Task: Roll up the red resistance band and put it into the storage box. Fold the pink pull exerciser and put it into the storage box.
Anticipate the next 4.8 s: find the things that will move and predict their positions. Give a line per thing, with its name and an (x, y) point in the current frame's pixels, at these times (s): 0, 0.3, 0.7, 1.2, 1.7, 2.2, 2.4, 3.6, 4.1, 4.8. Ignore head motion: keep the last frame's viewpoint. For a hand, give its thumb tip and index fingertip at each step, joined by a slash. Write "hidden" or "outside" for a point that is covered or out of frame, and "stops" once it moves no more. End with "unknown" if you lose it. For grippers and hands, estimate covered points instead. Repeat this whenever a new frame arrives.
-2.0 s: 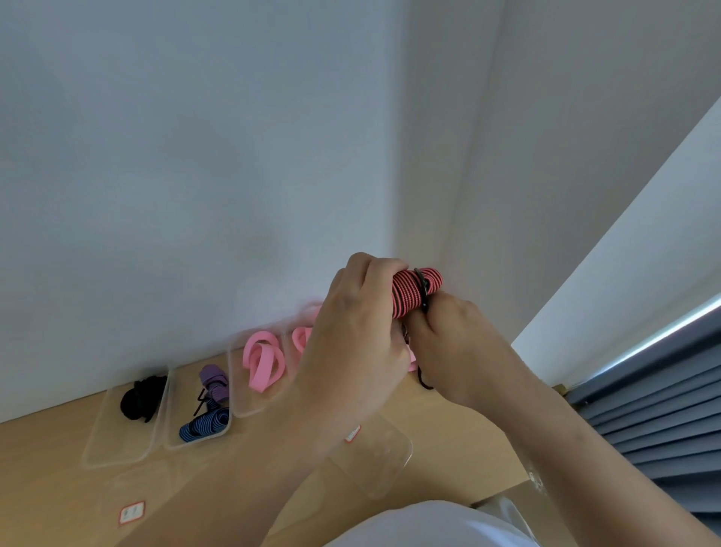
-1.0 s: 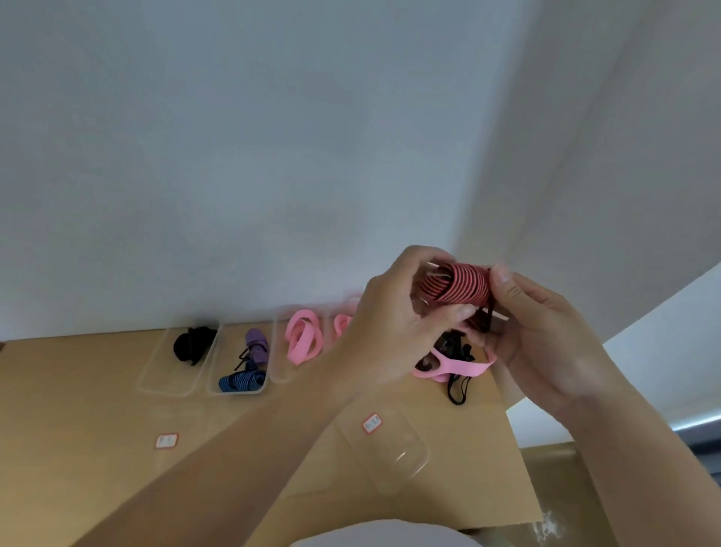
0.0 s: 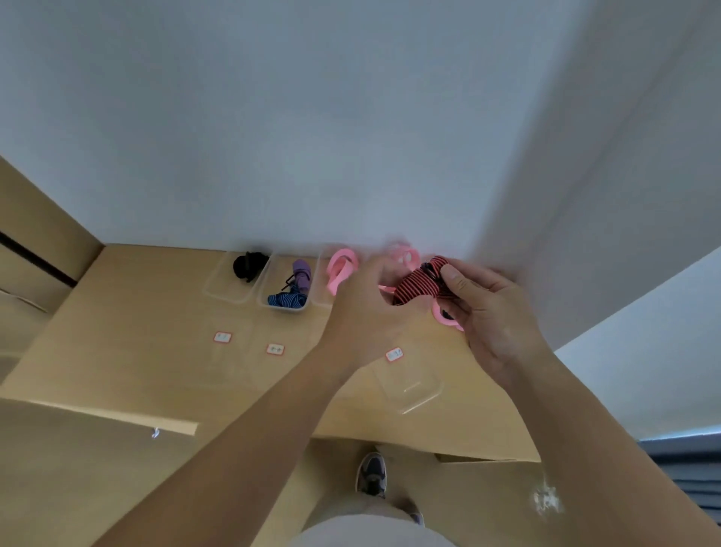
red striped resistance band: (421, 283) (344, 308) (261, 280) (272, 264) (286, 263) stops
pink pull exerciser: (446, 317) (446, 317) (446, 317) (446, 317) (446, 317) (446, 317) (446, 317) (446, 317) (446, 317) (494, 317)
left hand: (430, 299)/(412, 275) (351, 322)/(332, 313) (263, 285)/(250, 279) (270, 268)/(261, 265) (286, 266)/(279, 254) (277, 277)/(281, 258) (275, 268)/(283, 255) (364, 261)/(360, 238) (440, 307)/(434, 273) (468, 310)/(468, 308)
right hand: (446, 271)/(437, 263) (375, 300)/(370, 295) (298, 287)/(289, 279) (310, 285)/(299, 264) (302, 283)/(309, 263) (303, 282)/(308, 263) (304, 273)/(313, 259) (390, 263)/(407, 242) (483, 319)/(491, 293) (468, 337)/(462, 334)

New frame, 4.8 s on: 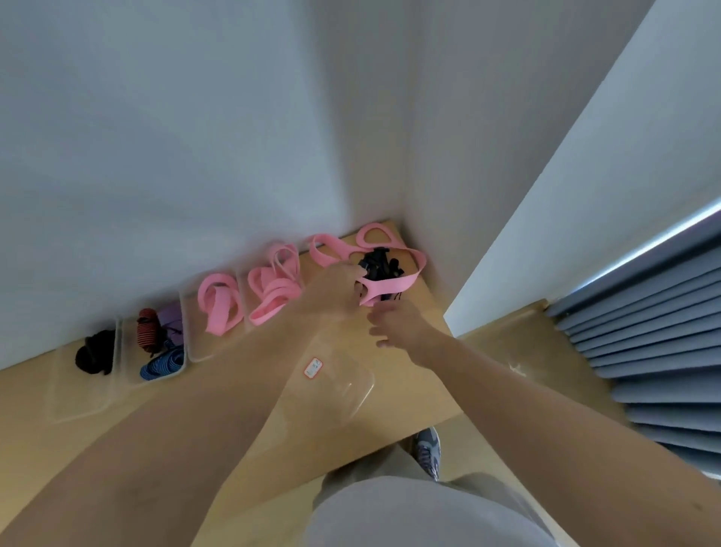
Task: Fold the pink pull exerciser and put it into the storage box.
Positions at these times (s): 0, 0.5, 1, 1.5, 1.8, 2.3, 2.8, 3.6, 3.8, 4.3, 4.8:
pink pull exerciser: (392, 282) (377, 273) (357, 230) (319, 189) (315, 146) (368, 129) (368, 128) (375, 115) (376, 123) (360, 127) (368, 140)
left hand: (361, 291)/(362, 286) (346, 285)/(340, 295) (349, 238)/(356, 229) (314, 170)/(320, 164) (306, 117)/(316, 100) (335, 91)/(340, 66) (338, 90)/(332, 69) (372, 124)/(347, 96) (380, 170)/(363, 134) (375, 163)/(372, 138) (362, 151)/(378, 178)
right hand: (372, 321)/(368, 317) (362, 297)/(367, 291) (362, 240)/(362, 231) (332, 171)/(325, 161) (332, 113)/(316, 101) (370, 78)/(361, 69) (369, 62)/(382, 49) (369, 30)/(377, 7) (364, 11)/outside (338, 14)/outside (360, 43)/outside

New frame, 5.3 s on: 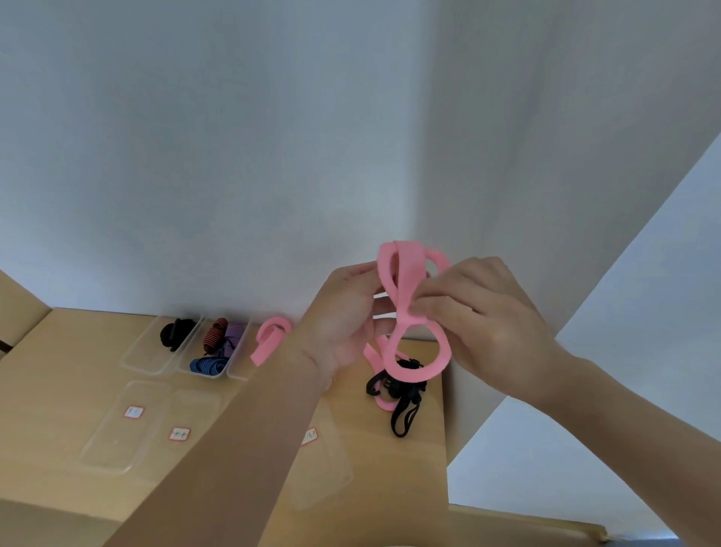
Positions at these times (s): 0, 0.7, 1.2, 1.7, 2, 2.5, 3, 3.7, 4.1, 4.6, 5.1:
pink pull exerciser: (408, 302) (393, 302) (406, 299) (408, 311) (407, 309) (405, 314) (404, 320) (424, 310) (427, 324) (411, 326) (387, 332)
left hand: (403, 271)/(419, 278) (395, 294)/(396, 264) (415, 315)/(407, 285) (420, 323)/(424, 284) (420, 322)/(425, 288) (410, 329)/(428, 299) (405, 338)/(437, 316) (423, 323)/(433, 313) (420, 330)/(431, 318) (411, 340)/(416, 327) (385, 323)/(391, 322)
right hand: (433, 301)/(418, 302) (430, 348)/(397, 333) (420, 309)/(424, 308) (430, 280)/(437, 289) (431, 269)/(437, 272) (430, 261)/(419, 281) (414, 257)/(417, 280) (435, 252)/(435, 269) (425, 309)/(427, 303) (440, 270)/(417, 304) (390, 299)/(387, 303)

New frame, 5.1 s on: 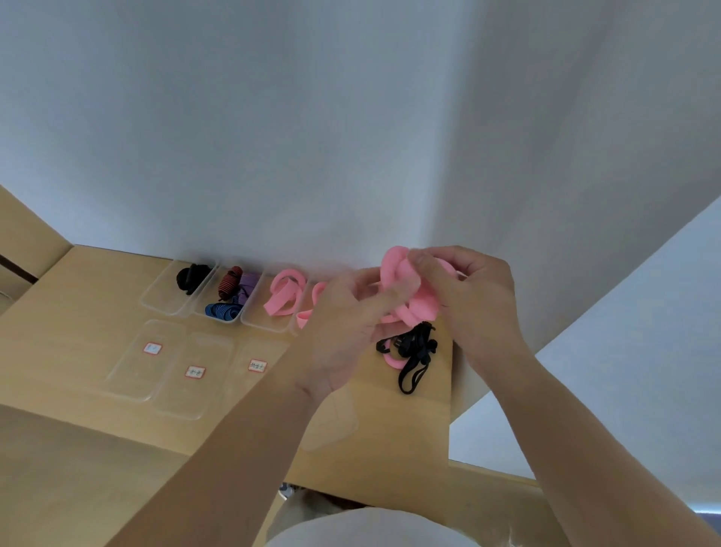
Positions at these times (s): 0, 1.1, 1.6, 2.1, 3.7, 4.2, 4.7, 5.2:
pink pull exerciser: (411, 286) (267, 296) (269, 301) (271, 299) (279, 304) stops
pink pull exerciser: (393, 358) (393, 358) (393, 358) (393, 358) (393, 358) (362, 253) (354, 260) (306, 257)
left hand: (409, 277)/(414, 278) (270, 289)/(279, 293) (272, 295)/(282, 286) (267, 309)/(277, 302) (375, 316)/(375, 304) (381, 317)/(387, 312) (395, 295)/(397, 295) (380, 273)/(386, 285)
right hand: (417, 252)/(413, 257) (277, 310)/(275, 305) (276, 322)/(275, 319) (276, 314)/(271, 313) (414, 311)/(407, 314) (397, 309)/(386, 310) (399, 315)/(394, 309) (380, 310)/(369, 308)

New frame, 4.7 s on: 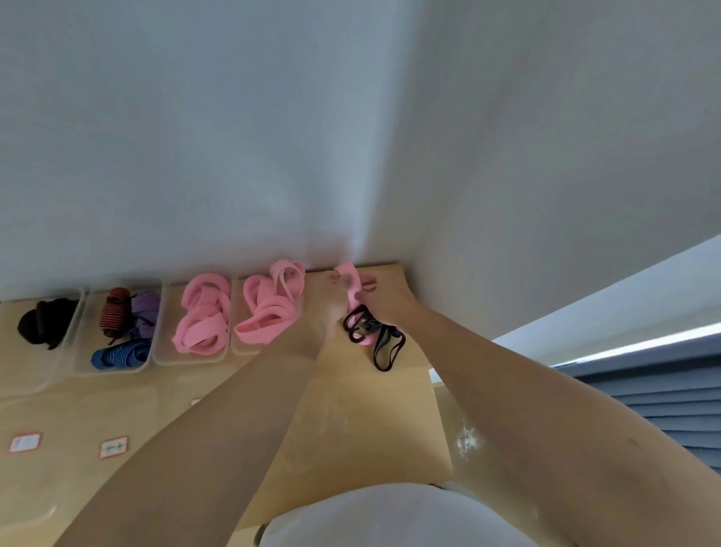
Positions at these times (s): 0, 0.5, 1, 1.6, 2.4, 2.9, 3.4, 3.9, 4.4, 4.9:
pink pull exerciser: (354, 293) (339, 292) (361, 262) (388, 201) (406, 192) (400, 194) (413, 211) (401, 217) (401, 252) (403, 243)
left hand: (346, 274)/(351, 275) (333, 260)/(341, 271) (357, 252)/(359, 238) (400, 148)/(404, 123) (420, 99)/(436, 65) (460, 196)/(429, 152) (428, 234)/(432, 216) (420, 207)/(439, 190) (378, 148)/(428, 186) (445, 245)/(447, 194)
right hand: (358, 295)/(349, 290) (341, 302)/(332, 305) (378, 250)/(367, 255) (436, 140)/(440, 150) (473, 82)/(484, 54) (475, 71)/(466, 83) (508, 73)/(509, 77) (497, 197)/(482, 195) (460, 256)/(452, 256) (476, 256)/(456, 249)

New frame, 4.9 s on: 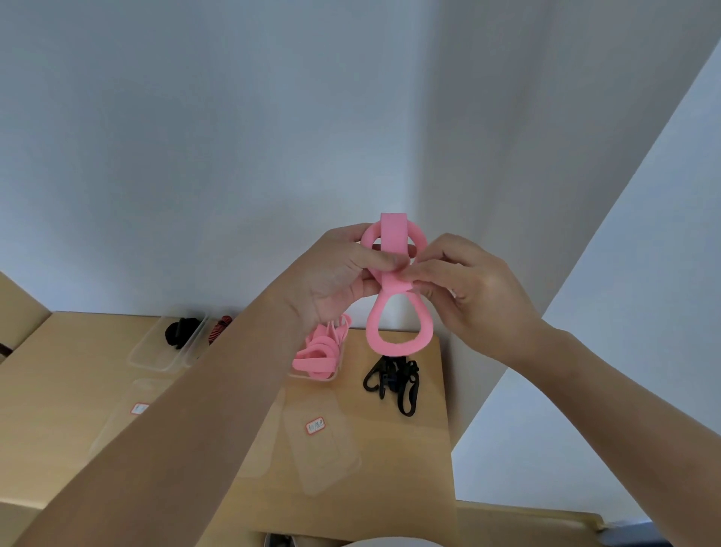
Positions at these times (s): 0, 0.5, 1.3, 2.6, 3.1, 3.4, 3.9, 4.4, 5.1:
pink pull exerciser: (395, 279) (387, 278) (395, 272) (401, 281) (395, 277) (389, 280) (326, 290) (246, 314) (257, 319)
left hand: (402, 267)/(412, 242) (398, 261)/(392, 235) (404, 288)/(408, 246) (403, 307)/(416, 281) (411, 296)/(408, 271) (403, 307)/(404, 278) (321, 278)/(341, 280) (236, 312)/(249, 307) (255, 331)/(262, 319)
right hand: (417, 273)/(407, 269) (423, 306)/(409, 298) (427, 252)/(416, 247) (411, 261)/(404, 254) (405, 253)/(393, 245) (386, 271)/(377, 260) (328, 277)/(321, 288) (251, 305)/(244, 299) (259, 315)/(266, 314)

